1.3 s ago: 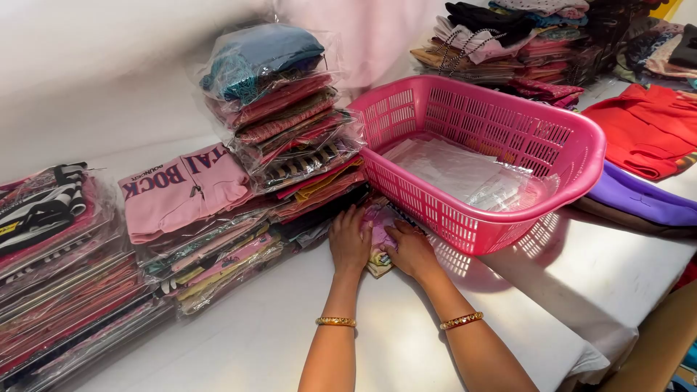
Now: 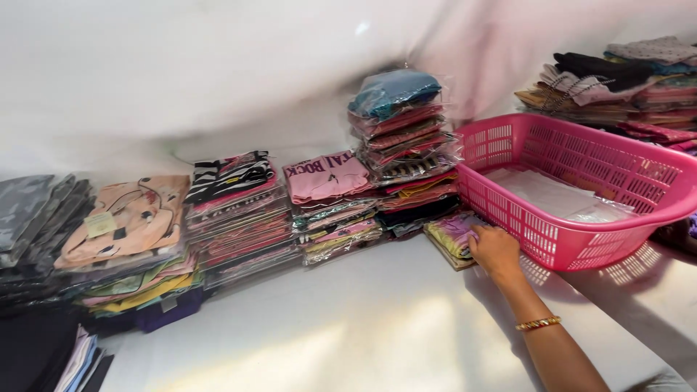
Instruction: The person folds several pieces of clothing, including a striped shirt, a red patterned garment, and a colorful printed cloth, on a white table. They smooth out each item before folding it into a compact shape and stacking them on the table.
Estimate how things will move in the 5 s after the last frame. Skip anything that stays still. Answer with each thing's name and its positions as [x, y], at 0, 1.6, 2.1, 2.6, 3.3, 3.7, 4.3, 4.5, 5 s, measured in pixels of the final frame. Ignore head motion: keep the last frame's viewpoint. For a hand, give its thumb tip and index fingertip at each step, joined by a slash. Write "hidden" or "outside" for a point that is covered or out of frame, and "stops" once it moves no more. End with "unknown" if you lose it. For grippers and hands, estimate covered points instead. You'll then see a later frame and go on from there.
navy, blue and tan striped scarf: hidden hidden hidden hidden [311, 316] [311, 316] [312, 281] [331, 265] [306, 285]

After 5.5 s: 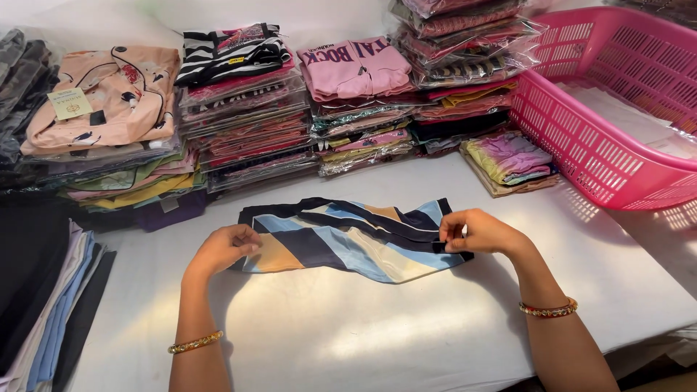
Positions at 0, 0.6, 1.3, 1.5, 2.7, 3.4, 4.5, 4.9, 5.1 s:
navy, blue and tan striped scarf: [351, 240] [339, 232] [347, 230] [340, 197] [343, 291] [353, 269] [346, 296] [348, 307] [348, 311]
left hand: [251, 245]/[254, 239] [285, 294]/[280, 247] [225, 216]/[233, 201] [216, 178]/[218, 167] [234, 345]/[236, 327] [252, 247]/[239, 239] [223, 272]/[225, 244] [204, 308]/[231, 292] [203, 315]/[229, 298]
right hand: [449, 245]/[447, 236] [453, 202]/[455, 200] [476, 184]/[470, 172] [470, 138]/[468, 131] [493, 280]/[475, 267] [439, 198]/[441, 190] [471, 227]/[466, 221] [479, 256]/[472, 249] [485, 267]/[479, 259]

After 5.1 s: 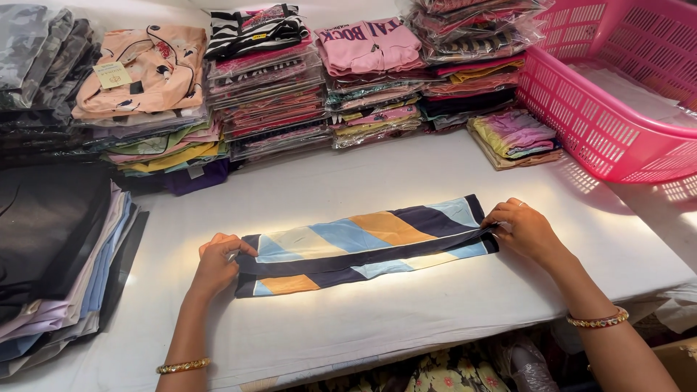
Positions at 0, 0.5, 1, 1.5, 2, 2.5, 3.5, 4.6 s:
navy, blue and tan striped scarf: [365, 247] [369, 250] [369, 247] [367, 248] [364, 218] [367, 203] [338, 208] [375, 199]
left hand: [231, 269]/[254, 255] [270, 244]/[287, 232] [300, 265]/[293, 238] [269, 252]/[259, 245] [262, 218]/[248, 187] [278, 226]/[263, 194] [285, 213]/[258, 211] [376, 180]/[358, 145]
right hand: [491, 233]/[486, 226] [463, 224]/[450, 204] [452, 236]/[447, 207] [469, 214]/[476, 207] [464, 183]/[471, 155] [457, 184]/[460, 155] [350, 206]/[338, 189] [403, 187]/[398, 177]

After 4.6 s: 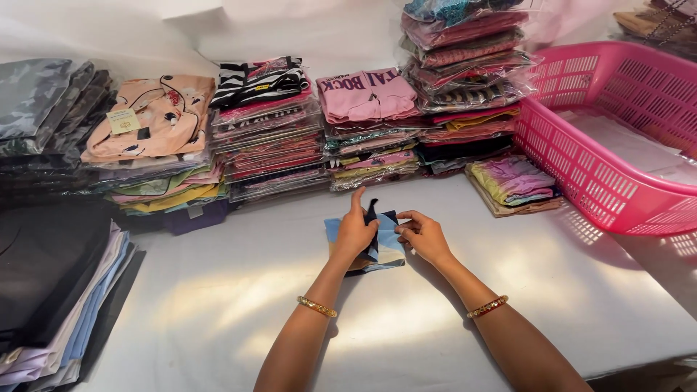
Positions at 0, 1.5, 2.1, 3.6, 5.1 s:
navy, blue and tan striped scarf: [372, 241] [378, 242] [442, 237] [502, 176] [515, 161]
left hand: [374, 221]/[357, 186] [387, 258]/[383, 214] [433, 210]/[440, 208] [508, 193]/[496, 172] [243, 291]/[231, 264]
right hand: [401, 228]/[396, 218] [392, 233]/[392, 214] [456, 221]/[458, 223] [502, 190]/[504, 169] unknown

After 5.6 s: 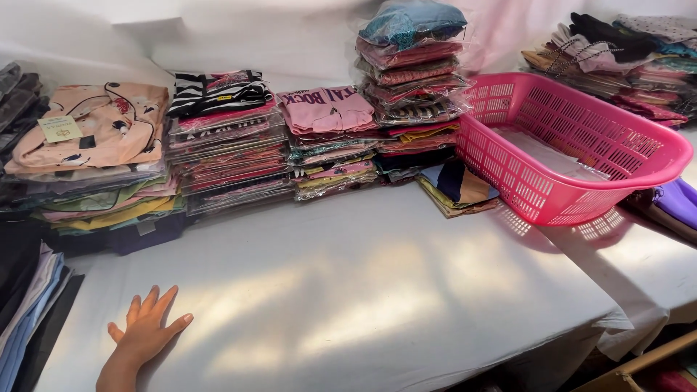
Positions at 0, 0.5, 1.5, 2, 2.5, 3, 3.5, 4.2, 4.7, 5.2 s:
red patterned cloth: hidden hidden [357, 259] [322, 227] [303, 258] [264, 233] [247, 184] [309, 264] [335, 296] [325, 297]
left hand: [193, 319]/[175, 292] [202, 315]/[186, 289] [300, 265]/[295, 246] [228, 219]/[222, 199] [321, 232]/[325, 216] [137, 183]/[126, 172] [45, 163]/[50, 143] outside unknown

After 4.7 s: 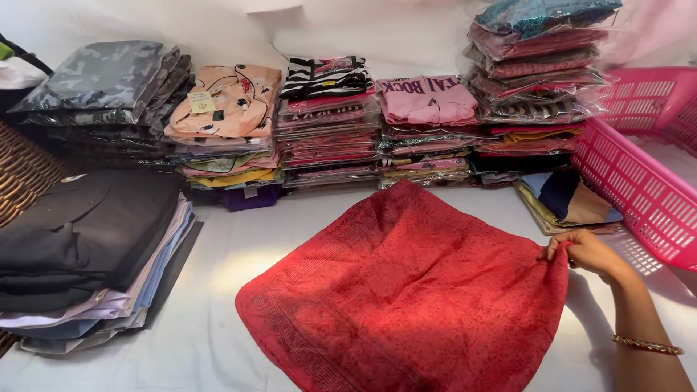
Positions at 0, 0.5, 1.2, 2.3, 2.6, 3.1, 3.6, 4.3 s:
red patterned cloth: [405, 292] [394, 291] [369, 280] [416, 301] [400, 291] [394, 285] [403, 274] [416, 257]
right hand: [561, 252]/[551, 258] [530, 227]/[518, 225] [499, 234]/[476, 216] [579, 297]/[568, 288] [489, 224]/[491, 221] [463, 229]/[468, 214] [465, 226]/[464, 202] [500, 202]/[501, 185]

